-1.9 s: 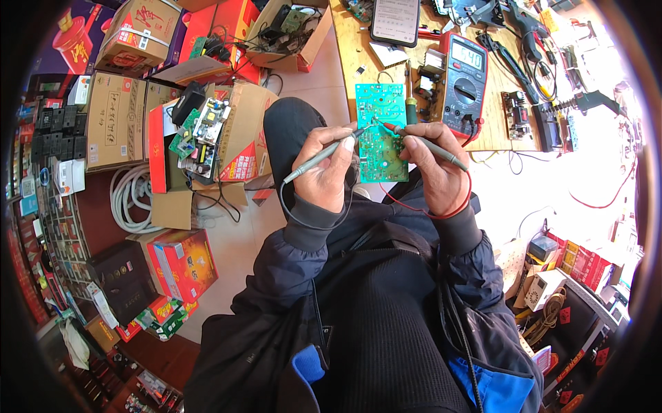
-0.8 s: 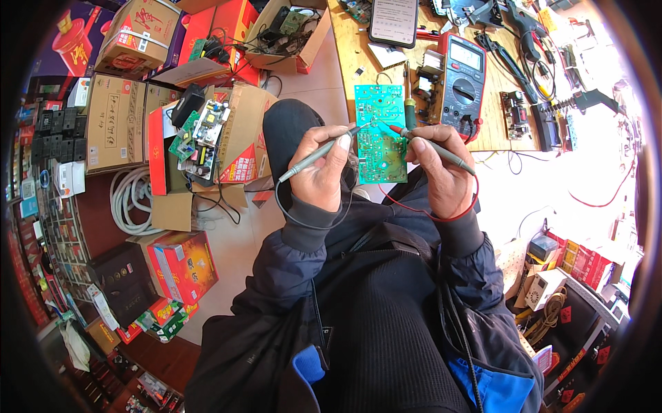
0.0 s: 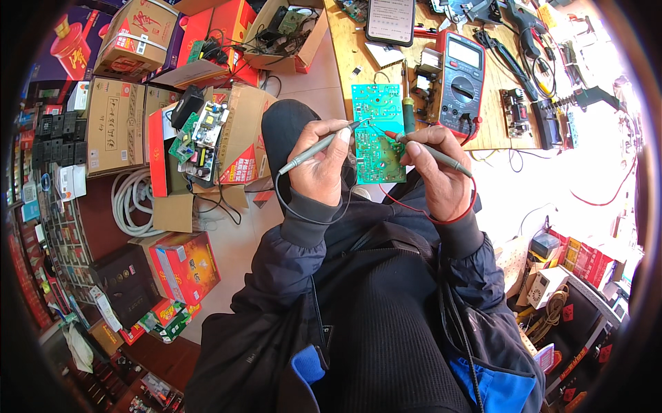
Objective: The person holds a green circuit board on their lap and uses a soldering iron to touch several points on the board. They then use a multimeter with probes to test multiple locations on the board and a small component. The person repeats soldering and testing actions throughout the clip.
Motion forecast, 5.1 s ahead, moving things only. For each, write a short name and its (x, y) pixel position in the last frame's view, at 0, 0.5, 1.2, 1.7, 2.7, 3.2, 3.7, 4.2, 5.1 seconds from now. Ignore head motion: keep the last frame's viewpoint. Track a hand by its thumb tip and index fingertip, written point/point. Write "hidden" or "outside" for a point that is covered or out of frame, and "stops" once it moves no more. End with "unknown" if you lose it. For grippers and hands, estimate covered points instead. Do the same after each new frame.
grey multimeter probe with red tip: (428, 150) (426, 149) (425, 149) (454, 166) (467, 229) (467, 219) (470, 209) (470, 203) (511, 124)
grey multimeter probe with black tip: (319, 146) (318, 147) (317, 146) (297, 158) (435, 220) (440, 213) (443, 204) (443, 197) (504, 111)
left hand: (344, 135)/(342, 124) (343, 135)/(342, 125) (342, 135)/(339, 125) (319, 142)/(319, 131) (407, 236)/(443, 196) (412, 236)/(444, 193) (415, 230)/(445, 186) (416, 225)/(445, 181) (412, 229)/(437, 186)
right hand: (412, 147)/(407, 142) (409, 147)/(403, 138) (410, 148)/(405, 140) (441, 162)/(436, 150) (426, 234)/(460, 193) (428, 224)/(459, 188) (433, 218)/(461, 183) (432, 215)/(461, 178) (496, 118)/(512, 96)

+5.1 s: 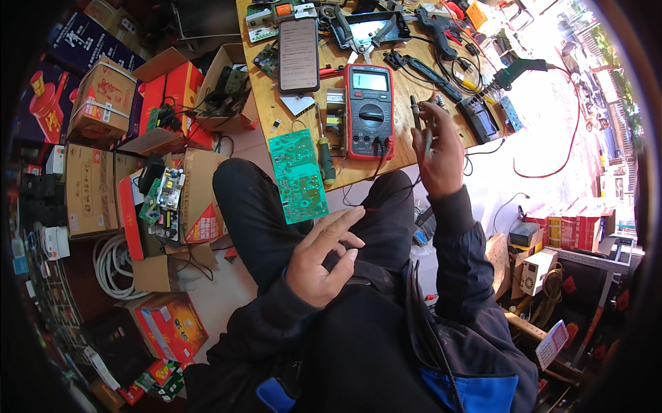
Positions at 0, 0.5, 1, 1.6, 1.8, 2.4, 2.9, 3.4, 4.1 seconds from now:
grey multimeter probe with red tip: (428, 132) (401, 125) stops
grey multimeter probe with black tip: (418, 122) (398, 125) stops
left hand: (346, 254)/(358, 211) (323, 246)/(332, 211) (323, 246)/(333, 213) (279, 207)/(277, 204) (273, 184)/(268, 178) (282, 169)/(278, 166) stops
right hand: (416, 131)/(426, 105) (411, 130)/(402, 104) (415, 144)/(408, 121) (428, 167)/(426, 155) (414, 179)/(413, 172) (387, 205)/(386, 199) (381, 208)/(380, 202) stops

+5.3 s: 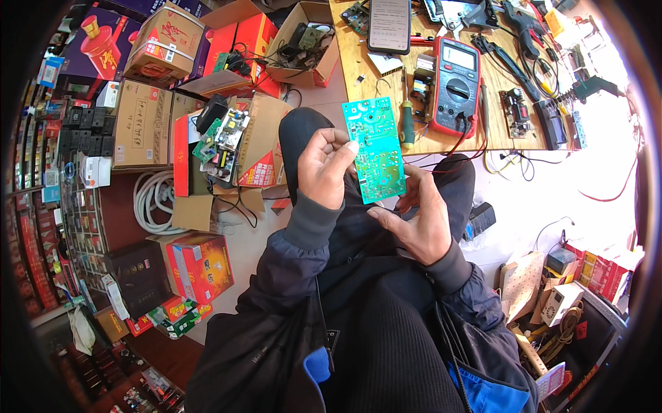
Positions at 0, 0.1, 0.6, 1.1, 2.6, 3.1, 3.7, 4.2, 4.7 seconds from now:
green circuit board: (375, 150) (377, 152) (380, 158) (379, 157) (377, 156) (373, 148) (378, 135) stops
grey multimeter probe with red tip: (485, 108) (485, 108) (485, 108) (485, 108) (485, 108) (485, 108) (485, 108) (485, 108) (530, 131)
grey multimeter probe with black tip: (483, 110) (483, 110) (483, 110) (483, 110) (483, 110) (483, 110) (483, 110) (483, 110) (526, 133)
left hand: (352, 143)/(348, 139) (353, 146)/(350, 141) (360, 157)/(355, 151) (357, 157)/(353, 151) (354, 156)/(352, 151) (349, 146)/(349, 142) (352, 130)/(353, 126) (347, 137)/(348, 135) (343, 146)/(346, 141)
right hand: (372, 215)/(402, 171) (371, 216)/(404, 172) (371, 215)/(411, 168) (374, 214)/(411, 167) (373, 214)/(410, 166) (367, 209)/(408, 161) (380, 193)/(410, 145) (482, 128)/(498, 109) (520, 152)/(527, 130)

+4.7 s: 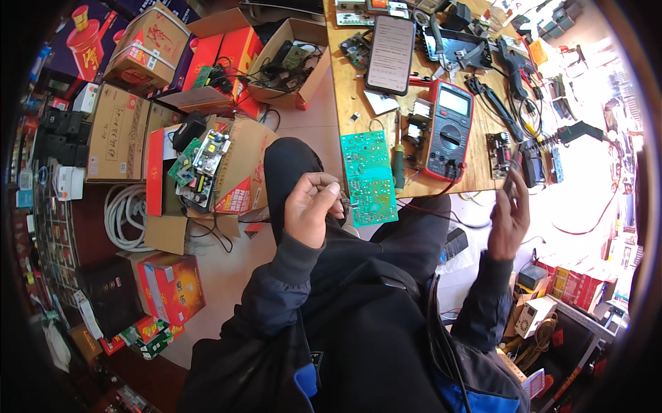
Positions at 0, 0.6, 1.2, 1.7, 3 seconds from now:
grey multimeter probe with red tip: (514, 176) (402, 248) (466, 237) (439, 203) (412, 190)
grey multimeter probe with black tip: (510, 178) (384, 252) (297, 199) (307, 199) (310, 199)
left hand: (332, 185)/(335, 180) (376, 259)/(400, 234) (302, 196)/(316, 176) (333, 189)/(326, 182) (333, 188)/(329, 182)
right hand: (501, 193)/(509, 172) (387, 279)/(383, 261) (461, 243)/(454, 207) (428, 195)/(428, 185) (396, 187)/(394, 179)

